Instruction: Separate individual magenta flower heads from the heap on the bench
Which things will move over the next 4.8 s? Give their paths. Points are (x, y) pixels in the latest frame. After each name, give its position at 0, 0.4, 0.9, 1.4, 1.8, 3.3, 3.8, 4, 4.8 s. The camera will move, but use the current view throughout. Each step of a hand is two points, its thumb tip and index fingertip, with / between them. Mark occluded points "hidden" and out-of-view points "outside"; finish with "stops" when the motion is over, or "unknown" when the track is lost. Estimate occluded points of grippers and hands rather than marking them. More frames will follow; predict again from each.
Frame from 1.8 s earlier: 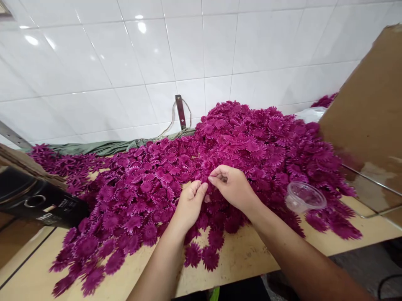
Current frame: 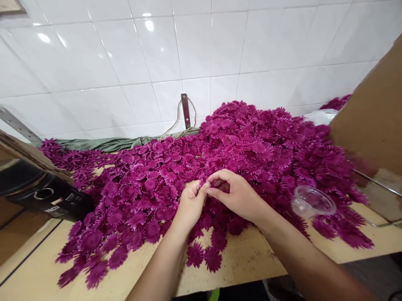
stack of magenta flower heads: (205, 184) (204, 191) (210, 183) (210, 185) (210, 185) (207, 190) (230, 183) (226, 184) (236, 184)
magenta flower head: hidden hidden hidden hidden hidden (253, 160) (233, 180) (229, 182) (238, 182)
left hand: (212, 182)/(204, 197) (208, 184)/(200, 202) (215, 186)/(216, 186) (213, 183)/(205, 195) (214, 182)/(201, 199) (213, 186)/(204, 200) (228, 188)/(230, 186) (230, 187)/(228, 193) (234, 190)/(237, 187)
right hand: (208, 190)/(206, 186) (239, 155)/(241, 156) (217, 188)/(214, 185) (212, 192)/(214, 186) (213, 189)/(215, 193) (247, 159)/(253, 161) (228, 181)/(235, 179) (225, 181)/(231, 181) (232, 182)/(238, 185)

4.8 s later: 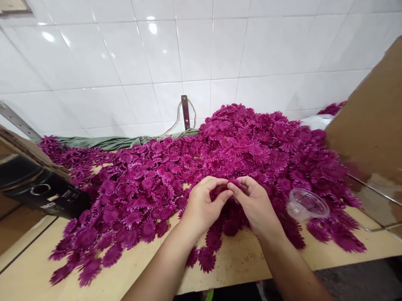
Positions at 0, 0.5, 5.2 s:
stack of magenta flower heads: (231, 185) (225, 179) (178, 139)
magenta flower head: (233, 183) (225, 179) (178, 139)
left hand: (228, 191)/(232, 187) (222, 174)/(221, 177) (176, 146)/(187, 132)
right hand: (226, 183)/(233, 186) (229, 181)/(233, 181) (222, 174)/(217, 169)

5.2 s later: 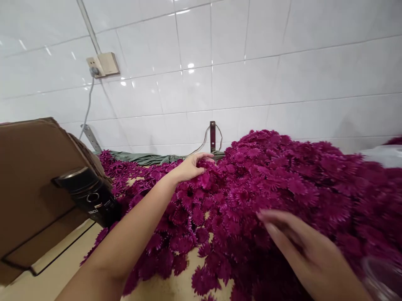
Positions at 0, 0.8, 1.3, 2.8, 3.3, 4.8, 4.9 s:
stack of magenta flower heads: hidden (219, 189) (233, 201) (249, 213) (250, 216) (263, 256) (272, 240)
left hand: (204, 172)/(215, 158) (212, 191)/(215, 188) (240, 208)/(239, 203) (246, 213)/(248, 205) (244, 219)/(256, 212) (222, 181)/(226, 180) (225, 180)/(228, 177)
right hand: (256, 215)/(249, 206) (233, 193)/(224, 186) (255, 214)/(234, 199) (247, 215)/(250, 222) (249, 215)/(248, 221) (259, 241)/(264, 254) (268, 235)/(275, 251)

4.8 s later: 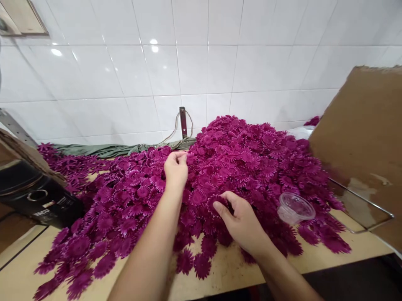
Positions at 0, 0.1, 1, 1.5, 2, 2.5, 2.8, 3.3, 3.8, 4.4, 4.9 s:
stack of magenta flower heads: (221, 205) (228, 193) (218, 190) (203, 191) (207, 186) (199, 184) (201, 187) (205, 183) (203, 193) stops
left hand: (191, 158)/(194, 157) (193, 157)/(195, 154) (220, 190)/(222, 194) (207, 184)/(204, 197) (210, 185)/(206, 196) (201, 184)/(199, 197) (203, 186)/(205, 191) (208, 191)/(208, 196) (205, 194)/(204, 205) (207, 195)/(205, 195) (202, 190)/(198, 206)
right hand: (218, 195)/(222, 204) (225, 190)/(230, 200) (220, 185)/(215, 186) (218, 157)/(218, 145) (210, 179)/(207, 185) (224, 150)/(223, 141) (201, 192)/(199, 190) (217, 171)/(209, 175) (207, 194)/(204, 192) (222, 159)/(220, 147) (204, 198)/(201, 192)

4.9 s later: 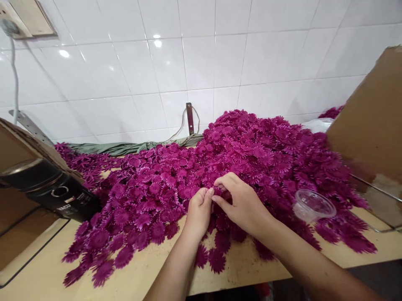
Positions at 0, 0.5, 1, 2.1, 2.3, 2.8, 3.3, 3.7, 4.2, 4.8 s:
stack of magenta flower heads: (215, 192) (228, 214) (213, 191) (213, 201) (212, 200) (226, 216) (213, 207) (220, 206) (210, 199) (212, 203)
left hand: (215, 187)/(211, 203) (226, 206)/(221, 213) (215, 186)/(210, 201) (216, 195)/(209, 207) (212, 192)/(207, 209) (221, 212)/(220, 220) (219, 200)/(210, 213) (223, 207)/(219, 219) (211, 198)/(207, 211) (210, 200)/(210, 211)
right hand: (217, 195)/(214, 189) (242, 161)/(239, 161) (212, 196)/(213, 192) (215, 208)/(215, 195) (212, 209)/(215, 204) (241, 169)/(239, 166) (213, 211)/(211, 207) (224, 198)/(219, 201) (220, 180)/(217, 169) (214, 205)/(208, 202)

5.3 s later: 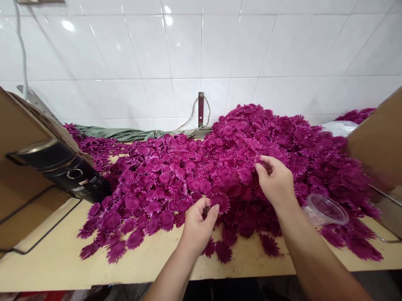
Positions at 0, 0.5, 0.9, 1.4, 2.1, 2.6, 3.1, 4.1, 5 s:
left hand: (222, 204)/(216, 213) (223, 205)/(227, 208) (222, 206)/(221, 213) (219, 202)/(218, 210) (221, 206)/(217, 213) (217, 204)/(219, 215) (220, 208)/(220, 213) (223, 209)/(222, 214) (218, 206)/(219, 208)
right hand: (252, 166)/(251, 161) (226, 198)/(221, 199) (229, 191)/(226, 202) (225, 192)/(222, 181) (239, 177)/(236, 170) (216, 208)/(215, 200) (230, 184)/(228, 192) (237, 185)/(231, 193) (223, 190)/(223, 206)

